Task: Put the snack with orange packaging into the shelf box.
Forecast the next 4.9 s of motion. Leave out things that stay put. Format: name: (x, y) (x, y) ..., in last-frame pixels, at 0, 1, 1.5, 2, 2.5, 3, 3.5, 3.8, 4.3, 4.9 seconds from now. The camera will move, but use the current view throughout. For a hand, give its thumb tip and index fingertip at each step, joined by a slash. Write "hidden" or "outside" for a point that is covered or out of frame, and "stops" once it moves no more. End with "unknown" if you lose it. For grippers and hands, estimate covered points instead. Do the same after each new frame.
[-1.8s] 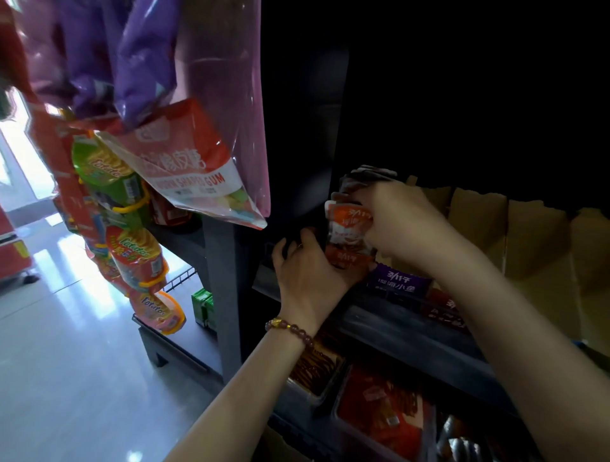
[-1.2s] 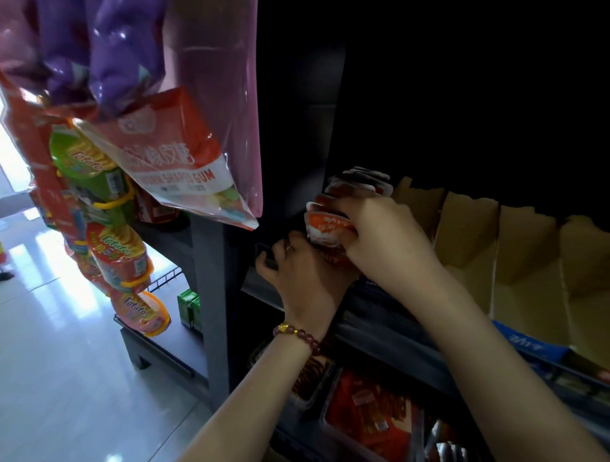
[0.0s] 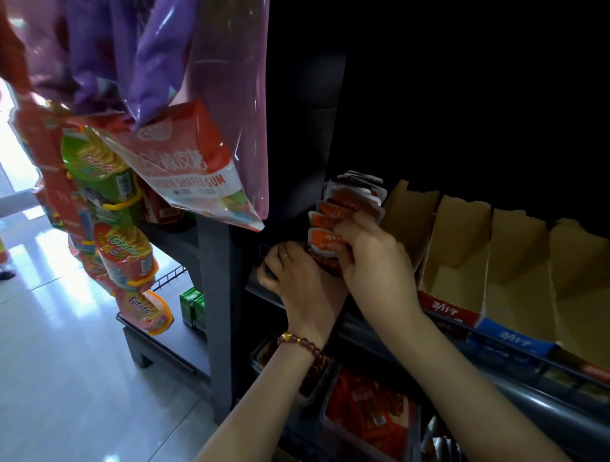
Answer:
orange snack packets: (329, 238) (333, 229) stops
left hand: (334, 261)/(308, 252) (345, 253)/(303, 225) (345, 239)/(332, 222) (355, 243)/(333, 228) (360, 257)/(317, 218) (363, 264)/(321, 222) (366, 266)/(318, 222) (369, 269)/(322, 223) (367, 266)/(322, 223) (363, 267)/(320, 222)
right hand: (332, 241)/(324, 215) (325, 252)/(390, 202) (327, 248)/(358, 204) (325, 245)/(351, 204) (326, 260)/(378, 174) (329, 255)/(359, 184) (324, 255)/(359, 192) (327, 255)/(361, 188) (325, 253)/(359, 183) (321, 256)/(360, 190)

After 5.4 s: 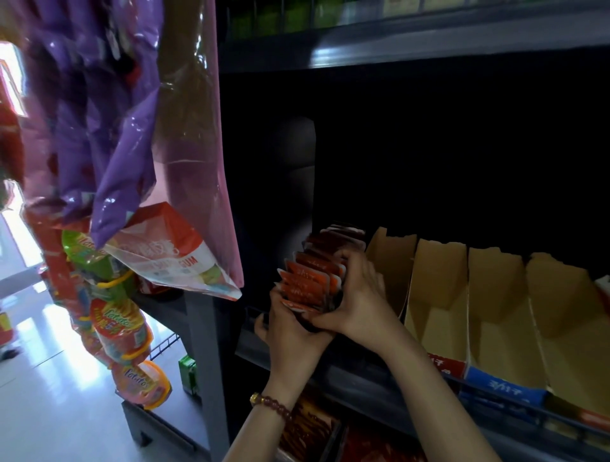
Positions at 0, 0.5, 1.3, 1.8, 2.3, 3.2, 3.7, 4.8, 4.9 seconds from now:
left hand: (338, 326)/(301, 284) (340, 326)/(300, 283) (342, 323)/(299, 281) (338, 321)/(296, 282) (348, 319)/(295, 274) (326, 307)/(297, 285) (309, 288)/(303, 291) (333, 325)/(296, 271) (336, 318)/(303, 266)
right hand: (300, 313)/(327, 251) (299, 313)/(329, 250) (302, 314)/(323, 239) (306, 313)/(335, 235) (308, 316)/(338, 239) (293, 305)/(326, 246) (287, 302)/(299, 251) (289, 309)/(338, 238) (288, 304)/(342, 243)

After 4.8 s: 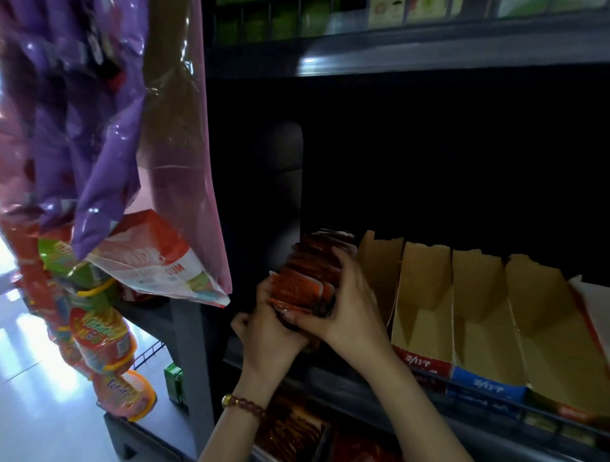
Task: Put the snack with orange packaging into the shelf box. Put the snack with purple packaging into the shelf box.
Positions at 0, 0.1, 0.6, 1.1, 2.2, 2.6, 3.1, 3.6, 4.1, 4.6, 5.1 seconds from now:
left hand: (322, 329)/(285, 275) (326, 322)/(292, 270) (315, 326)/(299, 280) (310, 329)/(291, 269) (309, 320)/(301, 282) (295, 313)/(283, 279) (275, 304)/(282, 310) (270, 313)/(277, 301) outside outside outside
right hand: (279, 314)/(327, 243) (277, 310)/(330, 247) (283, 316)/(340, 254) (281, 318)/(345, 252) (301, 304)/(323, 262) (335, 370)/(359, 332) (359, 361)/(334, 320) (369, 368)/(333, 322) outside outside outside

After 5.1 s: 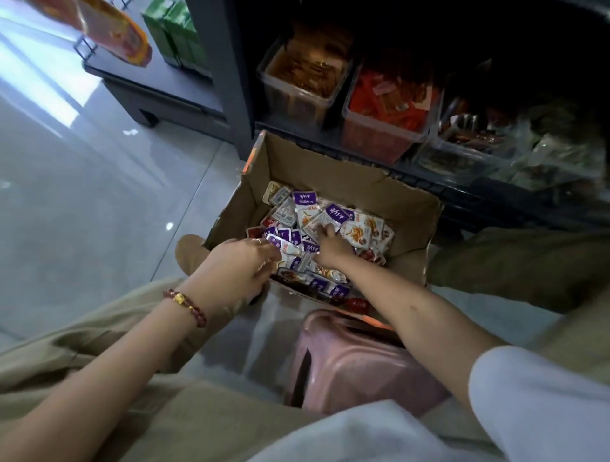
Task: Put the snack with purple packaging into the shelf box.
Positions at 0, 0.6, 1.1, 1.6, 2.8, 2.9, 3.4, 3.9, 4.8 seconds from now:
purple and white snack packet: hidden (292, 251) (309, 222) (259, 232) (251, 238) (249, 237) (255, 226) (266, 218) (274, 213)
red and white snack packet: hidden hidden hidden hidden hidden hidden (317, 211) (344, 236) (365, 235)
left hand: (275, 256)/(286, 250) (278, 256)/(287, 250) (288, 260)/(295, 233) (251, 233)/(243, 217) (242, 240)/(237, 223) (238, 240)/(236, 223) (246, 228)/(242, 210) (258, 220)/(254, 201) (265, 202)/(259, 178)
right hand: (320, 255)/(319, 219) (327, 252)/(318, 234) (326, 232)/(325, 223) (324, 275)/(321, 274) (305, 288)/(303, 274) (307, 287)/(304, 280) (317, 235)/(311, 227) (344, 263)/(328, 242) (348, 206)/(337, 201)

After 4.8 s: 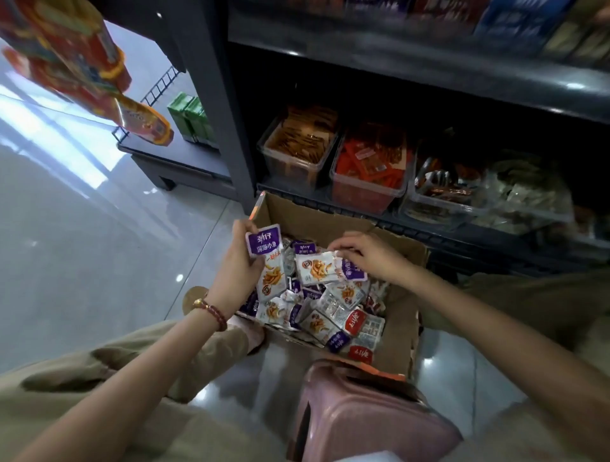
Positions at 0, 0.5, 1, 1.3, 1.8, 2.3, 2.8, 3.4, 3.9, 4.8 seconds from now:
purple and white snack packet: (269, 262) (339, 148) (423, 18) outside outside outside outside outside outside outside
purple and white snack packet: (329, 268) (359, 176) (406, 62) (411, 35) outside outside outside outside outside outside
left hand: (262, 252)/(255, 232) (339, 144)/(328, 142) (409, 55)/outside (412, 19)/outside (405, 1)/outside (395, 15)/outside (391, 26)/outside (391, 25)/outside (390, 28)/outside (384, 34)/outside
right hand: (337, 253)/(327, 249) (353, 147)/(361, 111) (403, 20)/outside (417, 0)/outside outside outside outside outside outside outside

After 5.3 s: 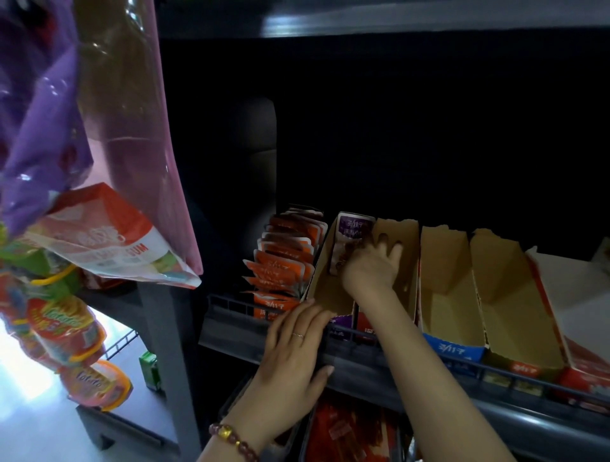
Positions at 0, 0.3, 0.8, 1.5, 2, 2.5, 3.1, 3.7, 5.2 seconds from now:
purple and white snack packet: (350, 242) (350, 243) (354, 258) stops
purple and white snack packet: (350, 244) (350, 245) (354, 261) stops
left hand: (333, 366)/(333, 310) (334, 361)/(339, 300) outside outside outside outside outside outside outside
right hand: (347, 265)/(354, 247) (345, 260)/(354, 252) (297, 380)/(283, 382) outside outside outside outside outside outside

